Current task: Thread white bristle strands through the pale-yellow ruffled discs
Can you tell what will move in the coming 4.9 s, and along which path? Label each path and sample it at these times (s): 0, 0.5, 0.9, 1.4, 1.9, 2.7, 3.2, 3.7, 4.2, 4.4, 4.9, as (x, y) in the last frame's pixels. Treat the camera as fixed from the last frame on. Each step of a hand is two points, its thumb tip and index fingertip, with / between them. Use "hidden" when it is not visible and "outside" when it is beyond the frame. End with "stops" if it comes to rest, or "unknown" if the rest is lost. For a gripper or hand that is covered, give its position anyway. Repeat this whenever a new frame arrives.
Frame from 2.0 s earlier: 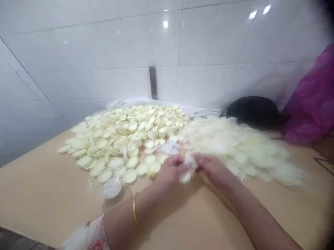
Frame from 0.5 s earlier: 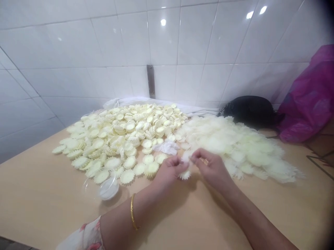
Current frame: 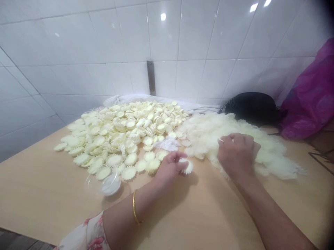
stack of pale-yellow ruffled discs: (186, 166) (184, 165) (185, 164) (184, 159) (186, 160) (185, 163) (185, 161) (186, 163) (182, 167) (182, 163) (188, 162)
left hand: (190, 164)/(186, 158) (192, 162)/(189, 157) (192, 163)/(184, 149) (189, 158)/(185, 161) (186, 151)/(187, 158) (186, 152)/(189, 152) (186, 158)/(183, 153) (186, 159)/(185, 157) (187, 157)/(183, 160) (178, 146)/(184, 156) (186, 158)/(183, 155)
right hand: (223, 141)/(222, 143) (188, 153)/(181, 156) (185, 159)/(184, 162) (186, 155)/(189, 156) (189, 153)/(188, 159) (186, 156)/(185, 156) (214, 140)/(210, 133) (197, 150)/(193, 151) (181, 163)/(182, 162) (183, 161)/(186, 165) (189, 153)/(197, 167)

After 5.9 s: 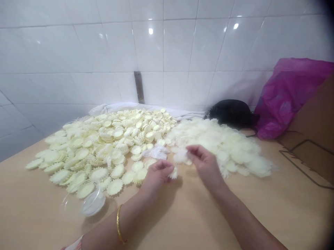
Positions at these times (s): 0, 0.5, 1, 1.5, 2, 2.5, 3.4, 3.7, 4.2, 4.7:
thin translucent ruffled disc: hidden hidden hidden (172, 163) (185, 156) hidden hidden hidden hidden hidden
left hand: (175, 166)/(172, 168) (175, 165)/(172, 164) (177, 162)/(176, 166) (178, 165)/(171, 173) (179, 165)/(177, 169) (179, 168)/(176, 170) (176, 163)/(172, 164) (176, 164)/(173, 163) (176, 173)/(172, 163) (176, 165)/(171, 162)
right hand: (189, 151)/(187, 149) (184, 156)/(182, 160) (176, 163)/(177, 164) (175, 163)/(174, 168) (188, 149)/(191, 155) (192, 150)/(189, 149) (175, 160)/(174, 173) (177, 159)/(179, 166) (192, 151)/(189, 149) (173, 165)/(172, 169)

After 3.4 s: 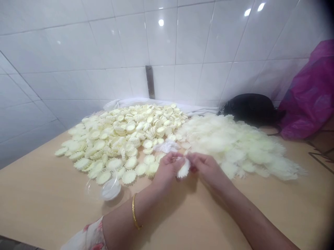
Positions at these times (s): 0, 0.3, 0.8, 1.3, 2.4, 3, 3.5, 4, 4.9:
stack of pale-yellow ruffled discs: (183, 168) (183, 171) (186, 170) (185, 167) (182, 160) (183, 163) (189, 158) (184, 158) (184, 165)
left hand: (189, 158)/(184, 159) (189, 158)/(184, 158) (188, 168)/(184, 158) (188, 160)/(183, 157) (186, 160)/(182, 161) (189, 160)/(184, 164) (184, 155)/(185, 159) (182, 151)/(183, 151) (188, 158)/(185, 163)
right hand: (188, 155)/(186, 167) (190, 154)/(192, 161) (206, 146)/(203, 145) (185, 159)/(185, 164) (214, 140)/(215, 140) (186, 160)/(184, 158) (194, 156)/(194, 154) (188, 158)/(187, 160) (203, 149)/(201, 152)

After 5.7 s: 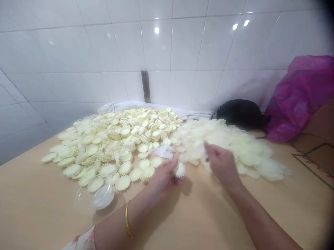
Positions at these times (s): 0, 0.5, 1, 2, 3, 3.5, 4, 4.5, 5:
left hand: (180, 159)/(181, 164) (185, 166)/(182, 168) (183, 164)/(184, 167) (182, 161)/(180, 166) (184, 171)/(175, 163) (186, 169)/(183, 167) (181, 159)/(181, 165) (184, 170)/(179, 167) (183, 165)/(178, 169)
right hand: (205, 143)/(211, 161) (190, 156)/(188, 160) (185, 160)/(186, 167) (182, 161)/(183, 165) (180, 162)/(179, 165) (183, 161)/(186, 171) (183, 159)/(186, 175) (198, 150)/(199, 158) (190, 155)/(188, 161)

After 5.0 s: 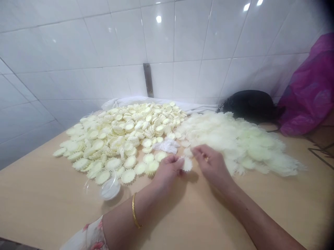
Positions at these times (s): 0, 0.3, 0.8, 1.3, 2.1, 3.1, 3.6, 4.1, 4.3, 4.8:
left hand: (186, 160)/(182, 164) (187, 158)/(181, 164) (182, 151)/(182, 162) (186, 165)/(186, 162) (187, 163)/(183, 165) (181, 154)/(182, 159) (188, 160)/(185, 162) (193, 165)/(189, 163) (185, 161)/(182, 162) (199, 145)/(193, 149)
right hand: (194, 149)/(192, 155) (185, 157)/(186, 163) (194, 149)/(197, 158) (217, 140)/(219, 133) (183, 157)/(187, 166) (192, 149)/(194, 158) (187, 155)/(190, 167) (189, 154)/(192, 166) (190, 151)/(196, 164) (231, 133)/(228, 133)

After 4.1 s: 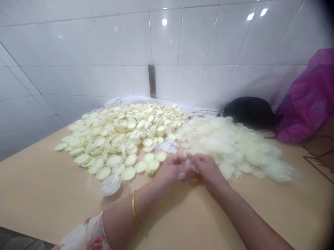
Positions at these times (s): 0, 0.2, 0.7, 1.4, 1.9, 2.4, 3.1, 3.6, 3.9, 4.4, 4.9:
stack of pale-yellow ruffled discs: (185, 169) (184, 162) hidden hidden hidden hidden hidden hidden hidden hidden hidden
stack of pale-yellow ruffled discs: hidden hidden hidden hidden (161, 160) (160, 159) (177, 162) (188, 156) (186, 159) (189, 160) (186, 157)
left hand: (193, 165)/(189, 163) (185, 161)/(182, 162) (199, 146)/(193, 150) (216, 160)/(221, 160) (148, 198)/(152, 199) (125, 207)/(131, 205) (180, 162)/(177, 165) (194, 157)/(190, 159) (191, 157)/(183, 165) (190, 155)/(182, 166) (191, 156)/(184, 162)
right hand: (189, 155)/(191, 166) (191, 152)/(195, 164) (231, 137)/(227, 137) (221, 142)/(219, 140) (173, 164)/(172, 167) (165, 153)/(167, 159) (182, 159)/(182, 168) (190, 152)/(193, 162) (189, 153)/(188, 159) (192, 154)/(190, 159) (190, 159)/(194, 159)

